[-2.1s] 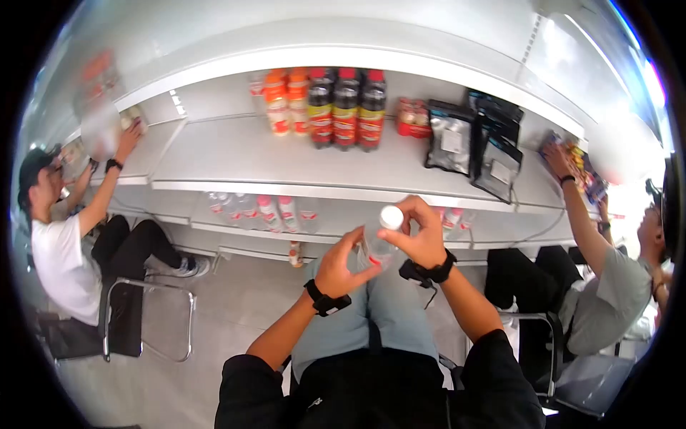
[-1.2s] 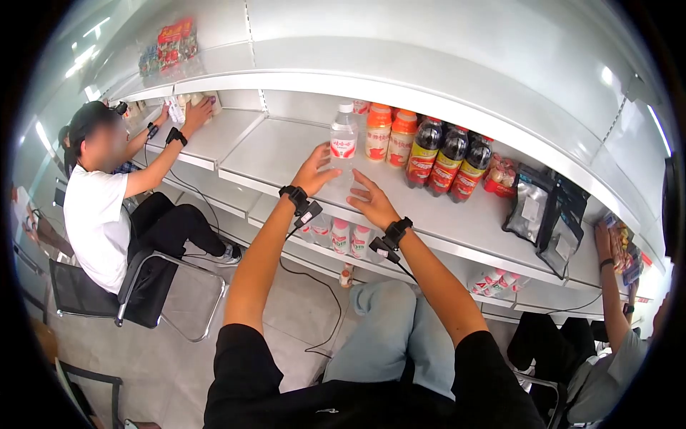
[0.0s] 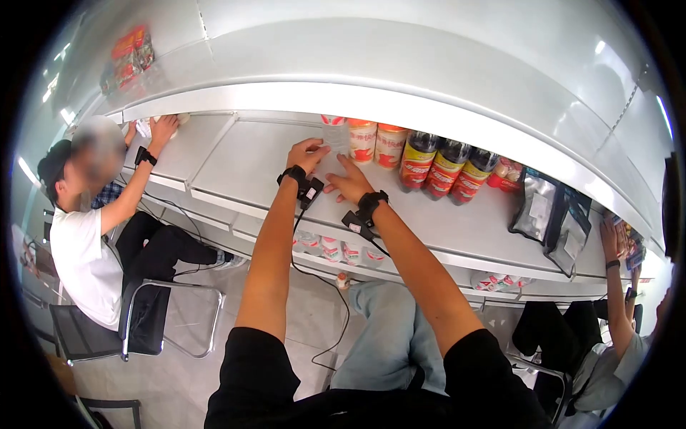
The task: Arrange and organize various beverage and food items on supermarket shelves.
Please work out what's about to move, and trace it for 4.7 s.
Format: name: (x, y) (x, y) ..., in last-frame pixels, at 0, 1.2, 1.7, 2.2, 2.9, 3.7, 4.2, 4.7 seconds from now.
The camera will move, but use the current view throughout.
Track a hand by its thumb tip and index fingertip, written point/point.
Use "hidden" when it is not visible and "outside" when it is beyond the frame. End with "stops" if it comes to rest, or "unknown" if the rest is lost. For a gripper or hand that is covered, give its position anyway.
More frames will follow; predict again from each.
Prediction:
clear water bottle with red label: (532, 296) (532, 296) (527, 290) (525, 326) (409, 340) (346, 286) (307, 213) (289, 152)
left hand: (328, 149)/(322, 144) (399, 319)/(406, 306) (400, 317)/(403, 302) (413, 319)/(417, 307) (410, 323)/(398, 288) (363, 300)/(337, 261) (331, 259)/(305, 220) (302, 187)/(284, 153)
right hand: (327, 176)/(340, 157) (533, 290)/(544, 280) (531, 272)/(541, 268) (531, 315)/(542, 307) (423, 313)/(441, 286) (361, 312)/(363, 267) (326, 248)/(328, 210) (302, 181)/(316, 154)

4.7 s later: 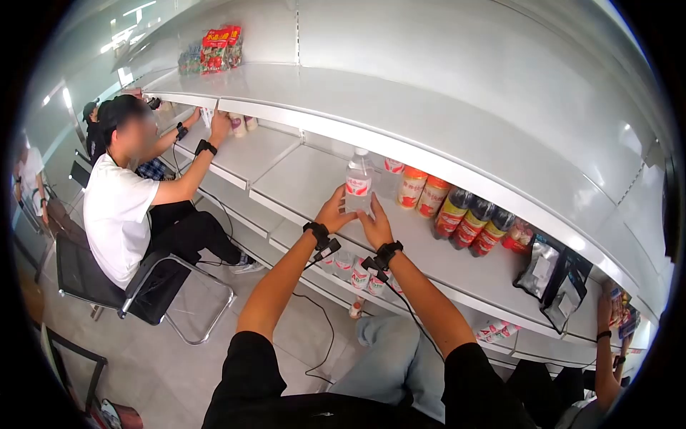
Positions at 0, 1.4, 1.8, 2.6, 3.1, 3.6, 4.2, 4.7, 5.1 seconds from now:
clear water bottle with red label: (358, 184) hidden (383, 156) (383, 156) (383, 156) (383, 156) hidden hidden hidden
clear water bottle with red label: hidden hidden hidden (404, 292) (413, 307) (423, 338) (380, 205) (357, 175) (371, 170)
left hand: (358, 215)/(349, 184) (360, 174)/(351, 166) (373, 203)/(370, 194) (407, 293)/(400, 276) (417, 312)/(415, 299) (432, 331)/(430, 309) (373, 244)/(373, 213) (358, 195)/(349, 168) (367, 183)/(362, 172)
right hand: (359, 211)/(374, 192) (367, 202)/(367, 190) (395, 236)/(393, 223) (487, 361)/(484, 355) (494, 375)/(491, 369) (407, 351)/(421, 317) (373, 226)/(390, 203) (358, 214)/(370, 189) (360, 211)/(369, 194)

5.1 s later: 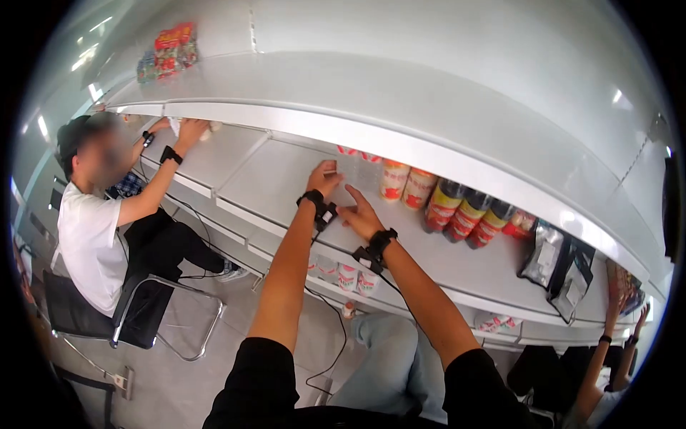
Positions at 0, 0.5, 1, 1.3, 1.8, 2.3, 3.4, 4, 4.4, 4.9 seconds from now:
clear water bottle with red label: hidden hidden hidden hidden hidden (514, 370) (495, 396) (484, 375) (481, 353) (376, 289)
left hand: (343, 176)/(336, 164) (351, 217)/(348, 198) (375, 349)/(379, 338) (359, 362)/(359, 351) (376, 357)/(373, 350) (414, 348)/(417, 342) (453, 381)/(455, 342) (458, 362)/(465, 360) (453, 362)/(457, 341) (375, 306)/(350, 272)
right hand: (336, 211)/(346, 189) (387, 284)/(381, 271) (467, 349)/(472, 342) (463, 332)/(472, 325) (464, 334)/(468, 331) (499, 369)/(507, 362) (498, 397)/(517, 370) (467, 382)/(477, 348) (484, 353)/(475, 331) (393, 325)/(399, 295)

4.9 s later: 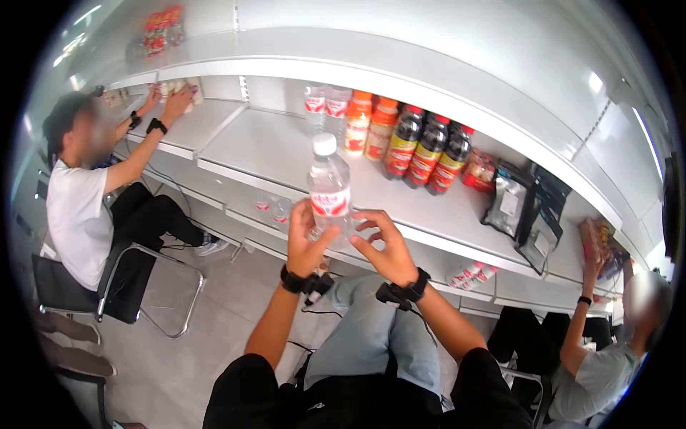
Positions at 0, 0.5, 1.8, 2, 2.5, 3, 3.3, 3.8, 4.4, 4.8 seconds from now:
clear water bottle with red label: (330, 193) (274, 124) (296, 118) (297, 97) stops
clear water bottle with red label: hidden hidden hidden hidden (404, 284) (404, 284) (404, 284) (407, 290) (410, 297) (431, 293)
left hand: (336, 226)/(312, 198) (277, 147)/(265, 128) (303, 125)/(288, 113) (306, 147)/(295, 129) (359, 289)/(363, 285) (403, 316)/(408, 306) (400, 305)/(397, 290) (408, 286)/(398, 276) (400, 304)/(405, 299) (420, 292)/(435, 282)
right hand: (353, 244)/(356, 213) (279, 168)/(290, 143) (299, 155)/(304, 140) (315, 191)/(313, 176) (441, 307)/(437, 300) (443, 315)/(440, 309) (443, 317)/(439, 311) (443, 316)/(441, 308) (442, 317)/(441, 308) (404, 304)/(413, 273)

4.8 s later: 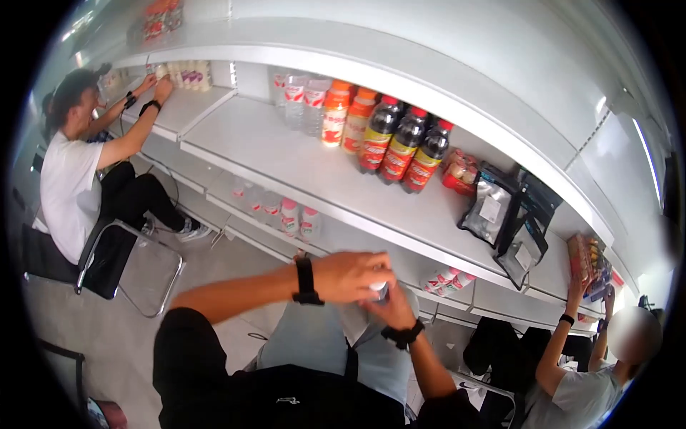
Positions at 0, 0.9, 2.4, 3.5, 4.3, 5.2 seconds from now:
clear water bottle with red label: (378, 292) (267, 124) (259, 125) (253, 108) (276, 98) (286, 110)
left hand: (374, 290)/(391, 281) (271, 157)/(263, 128) (249, 140)/(243, 131) (256, 148)/(249, 119) (277, 116)/(272, 103) (280, 212)/(269, 196)
right hand: (363, 302)/(375, 270) (274, 156)/(291, 131) (270, 162)/(275, 136) (270, 168)/(257, 156) (270, 165)/(260, 160) (393, 283)/(389, 276)

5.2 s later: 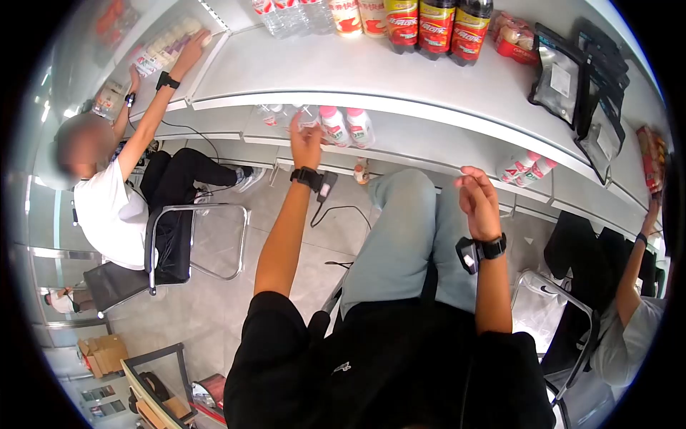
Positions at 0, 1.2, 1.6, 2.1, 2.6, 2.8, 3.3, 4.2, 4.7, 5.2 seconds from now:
clear water bottle with red label: (309, 118) (309, 118) (309, 118) (309, 118) (309, 118) (309, 118) (309, 118) (303, 125) (279, 172) (306, 46)
left hand: (317, 125)/(300, 112) (451, 227)/(448, 206) (451, 208)/(444, 195) (453, 194)/(448, 187) (458, 204)/(448, 196) (459, 210)/(452, 197) (373, 172)/(373, 157) (305, 124)/(296, 116) (267, 146)/(258, 134) (253, 47)/(237, 13)
right hand: (470, 179)/(462, 171) (467, 119)/(456, 106) (424, 114)/(419, 106) (431, 96)/(422, 90) (434, 100)/(429, 94) (429, 104)/(424, 98) (473, 150)/(454, 140) (481, 206)/(464, 194) (408, 193)/(395, 157) (315, 78)/(328, 37)

